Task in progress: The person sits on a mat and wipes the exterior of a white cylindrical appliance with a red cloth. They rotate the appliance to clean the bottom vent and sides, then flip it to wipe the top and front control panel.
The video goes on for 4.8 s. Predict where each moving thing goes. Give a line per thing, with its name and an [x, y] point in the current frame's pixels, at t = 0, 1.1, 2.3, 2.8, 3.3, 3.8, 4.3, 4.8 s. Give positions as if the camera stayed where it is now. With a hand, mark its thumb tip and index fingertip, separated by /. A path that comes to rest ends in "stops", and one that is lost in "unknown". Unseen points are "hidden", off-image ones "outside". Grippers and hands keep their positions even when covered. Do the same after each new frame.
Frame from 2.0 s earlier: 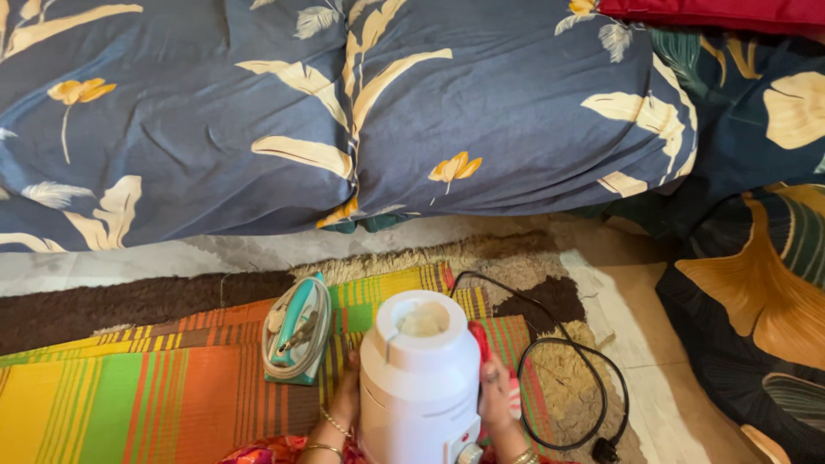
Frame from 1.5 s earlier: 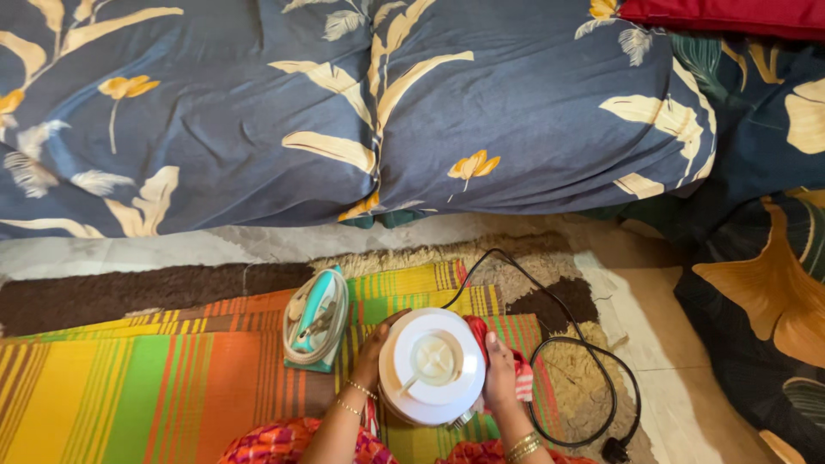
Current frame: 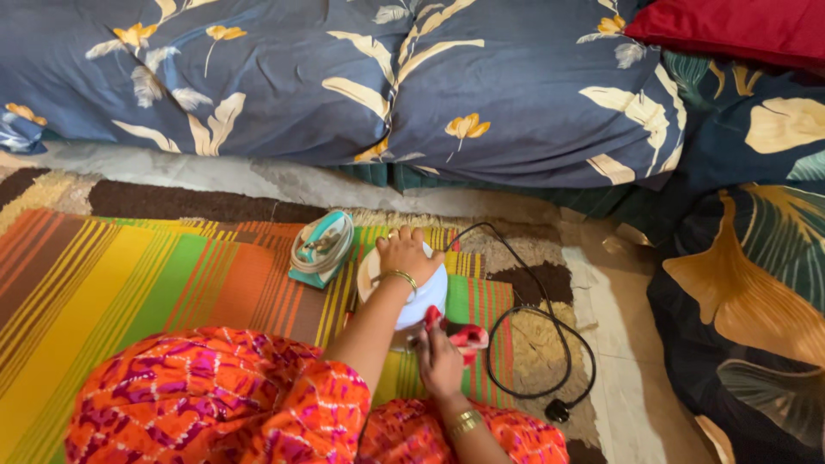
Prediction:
white cylindrical blender base: [405, 296] [386, 289] [384, 306] [397, 302] [395, 308] [400, 303] [408, 319] [426, 288]
red patterned cloth: [460, 336] [432, 323] [442, 332] [443, 341] [447, 334] [456, 333] [464, 332] [473, 326]
left hand: [440, 254]/[418, 236] [427, 249]/[415, 239] [410, 298]/[416, 282] [403, 298]/[372, 252] [350, 331]/[352, 290] [368, 319]/[362, 275] [383, 270]/[386, 265] [422, 328]/[407, 279]
right hand: [422, 334]/[431, 319] [418, 306]/[422, 306] [440, 324]/[451, 305] [452, 318]/[469, 305] [449, 314]/[464, 306] [461, 308]/[442, 304] [467, 315]/[475, 316] [461, 318]/[477, 310]

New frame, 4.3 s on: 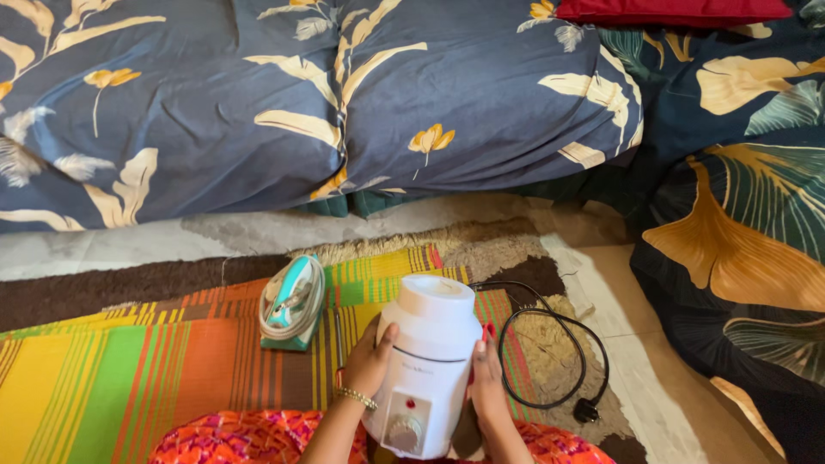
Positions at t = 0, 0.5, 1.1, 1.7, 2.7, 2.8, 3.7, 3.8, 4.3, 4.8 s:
white cylindrical blender base: [424, 367] [436, 328] [445, 324] [439, 333] [423, 394] [422, 406] [414, 406] [415, 404] [421, 391] [417, 354]
red patterned cloth: [482, 361] [491, 354] [458, 374] [474, 397] [484, 381] [484, 388] [461, 395] [460, 393] [472, 376] [484, 371]
left hand: [391, 328]/[384, 312] [447, 378]/[418, 328] [439, 304]/[421, 283] [416, 268]/[420, 269] [360, 357]/[356, 334] [357, 344]/[367, 341] [425, 309]/[428, 322] [423, 306]/[432, 317] [420, 286]/[422, 303] [415, 257]/[409, 278]
right hand: [484, 345]/[486, 338] [479, 350]/[489, 333] [452, 366]/[454, 350] [492, 332]/[484, 331] [489, 351]/[470, 343] [487, 352]/[469, 348] [416, 380]/[422, 363] [417, 371]/[423, 355] [432, 349]/[435, 332] [430, 322]/[436, 304]

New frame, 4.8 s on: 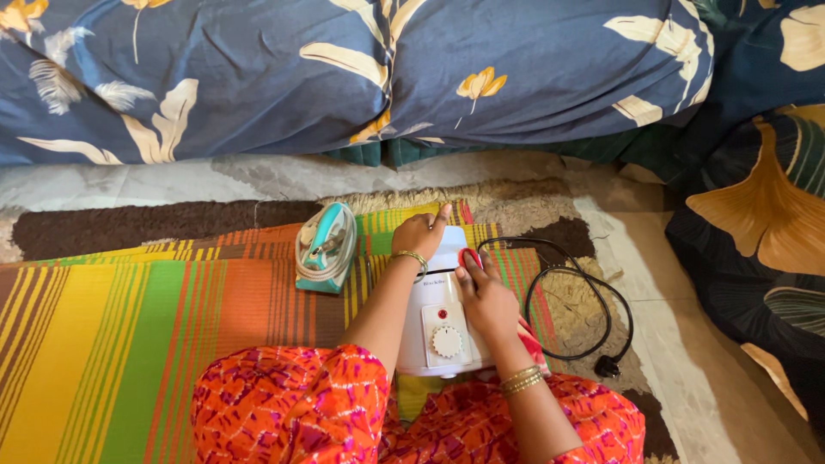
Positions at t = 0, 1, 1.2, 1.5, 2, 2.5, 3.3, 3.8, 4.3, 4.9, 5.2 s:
white cylindrical blender base: [442, 304] [434, 296] [431, 295] [428, 290] [419, 286] [415, 287] [411, 282] [432, 284] stops
red patterned cloth: [513, 322] [485, 335] [499, 363] [485, 341] [466, 303] [444, 310] [453, 334] [502, 353] [477, 337] [483, 333] [491, 329]
left hand: [447, 207]/[437, 230] [382, 212]/[392, 207] [378, 225]/[399, 226] [414, 265]/[416, 249] [391, 264]/[411, 246] [385, 264]/[413, 252] [383, 274]/[406, 236] [449, 348]/[427, 263] [457, 341]/[424, 255] [460, 333]/[429, 254] [460, 328]/[431, 256]
right hand: [461, 272]/[467, 255] [459, 290]/[464, 273] [481, 313]/[482, 301] [443, 323]/[446, 304] [410, 286]/[423, 265] [410, 305]/[425, 280] [429, 300]/[447, 275] [492, 286]/[499, 302] [461, 283]/[433, 277] [486, 294]/[455, 273] [480, 282]/[456, 263]

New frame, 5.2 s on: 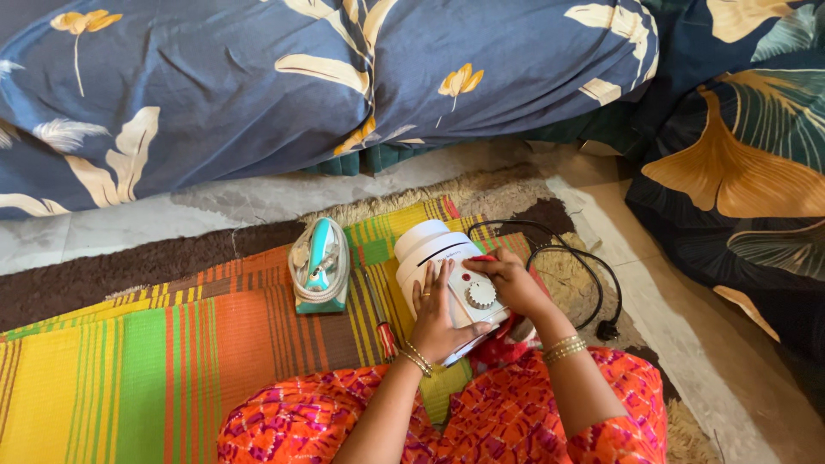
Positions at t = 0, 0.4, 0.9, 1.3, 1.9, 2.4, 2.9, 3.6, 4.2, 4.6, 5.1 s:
white cylindrical blender base: [452, 286] [453, 280] [457, 280] [459, 276] [458, 270] [457, 273] [453, 277] stops
red patterned cloth: [513, 322] [508, 325] [514, 323] [505, 339] [495, 324] [502, 329] [503, 331] [496, 309] [505, 334] stops
left hand: [490, 328]/[445, 261] [491, 327]/[447, 260] [487, 327]/[460, 264] [464, 308]/[456, 256] [456, 295]/[448, 252] [457, 293]/[448, 253] [492, 333]/[460, 267] [492, 326]/[455, 258] [489, 325]/[452, 257] stops
right hand: [492, 278]/[467, 263] [506, 292]/[487, 278] [524, 298]/[529, 287] [491, 317]/[489, 309] [478, 315]/[507, 271] [504, 299]/[510, 283] [497, 296]/[505, 276] [464, 267]/[487, 231] [486, 282]/[500, 256] [491, 301]/[497, 282] [490, 292]/[493, 281]

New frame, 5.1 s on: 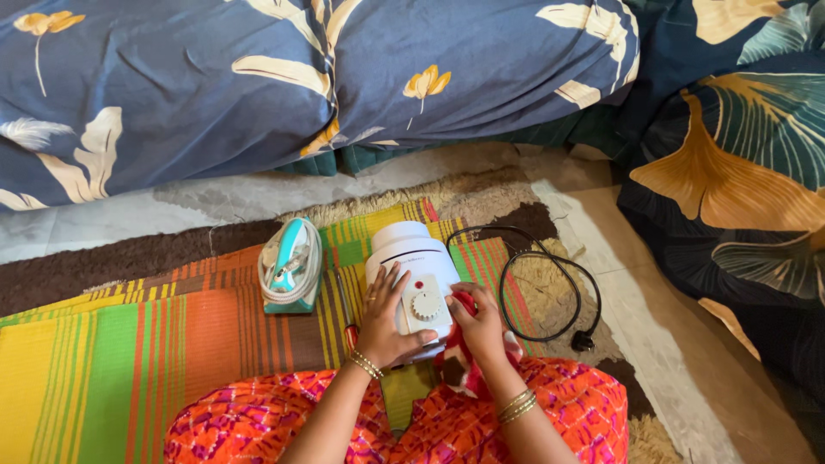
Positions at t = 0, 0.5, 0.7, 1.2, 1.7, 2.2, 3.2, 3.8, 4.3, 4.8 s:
white cylindrical blender base: [414, 286] [410, 290] [407, 292] [409, 298] [414, 294] [406, 295] [407, 300] [407, 300] [405, 300] [406, 286]
red patterned cloth: [460, 348] [457, 326] [454, 324] [464, 337] [471, 360] [463, 366] [429, 378] [451, 383] [455, 363] [436, 334]
left hand: [435, 335]/[408, 272] [431, 336]/[405, 279] [431, 337]/[404, 281] [429, 339]/[402, 281] [423, 325]/[380, 282] [430, 350]/[397, 302] [402, 348]/[400, 349] [420, 355]/[416, 359] [413, 353]/[359, 286] [426, 345]/[381, 286]
right hand: [449, 300]/[455, 289] [417, 262]/[442, 230] [410, 252]/[444, 223] [433, 274]/[461, 242] [482, 301]/[472, 296] [448, 334]/[445, 336] [448, 395]/[441, 387] [544, 367]/[518, 382] [456, 351]/[450, 339] [435, 341]/[441, 307]

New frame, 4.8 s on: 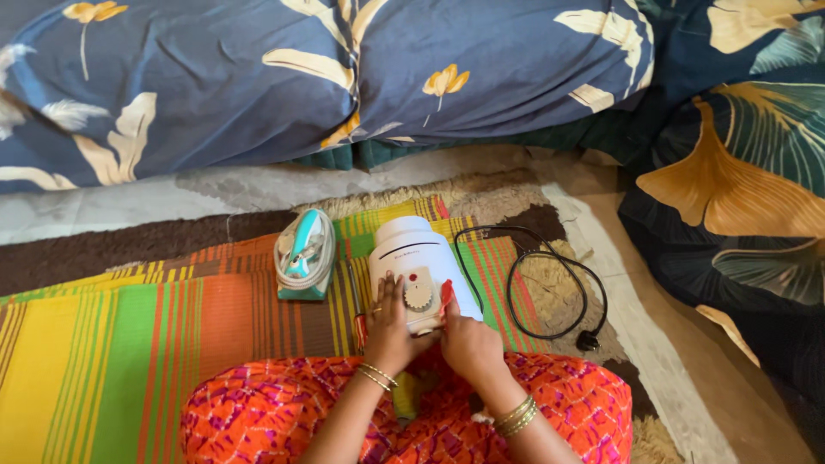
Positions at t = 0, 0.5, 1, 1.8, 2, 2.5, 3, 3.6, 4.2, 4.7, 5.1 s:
red patterned cloth: [449, 325] [455, 334] [464, 338] [463, 339] [447, 339] [458, 337] [460, 330] [461, 329] [452, 331] [448, 328] [436, 335]
right hand: [448, 331]/[454, 299] [463, 335]/[470, 313] [466, 343]/[479, 326] [467, 350]/[482, 326] [449, 362]/[461, 333] [459, 354]/[471, 341] [459, 347]/[477, 311] [450, 351]/[471, 330] [448, 348]/[457, 338] [444, 341]/[457, 340] [431, 351]/[438, 342]

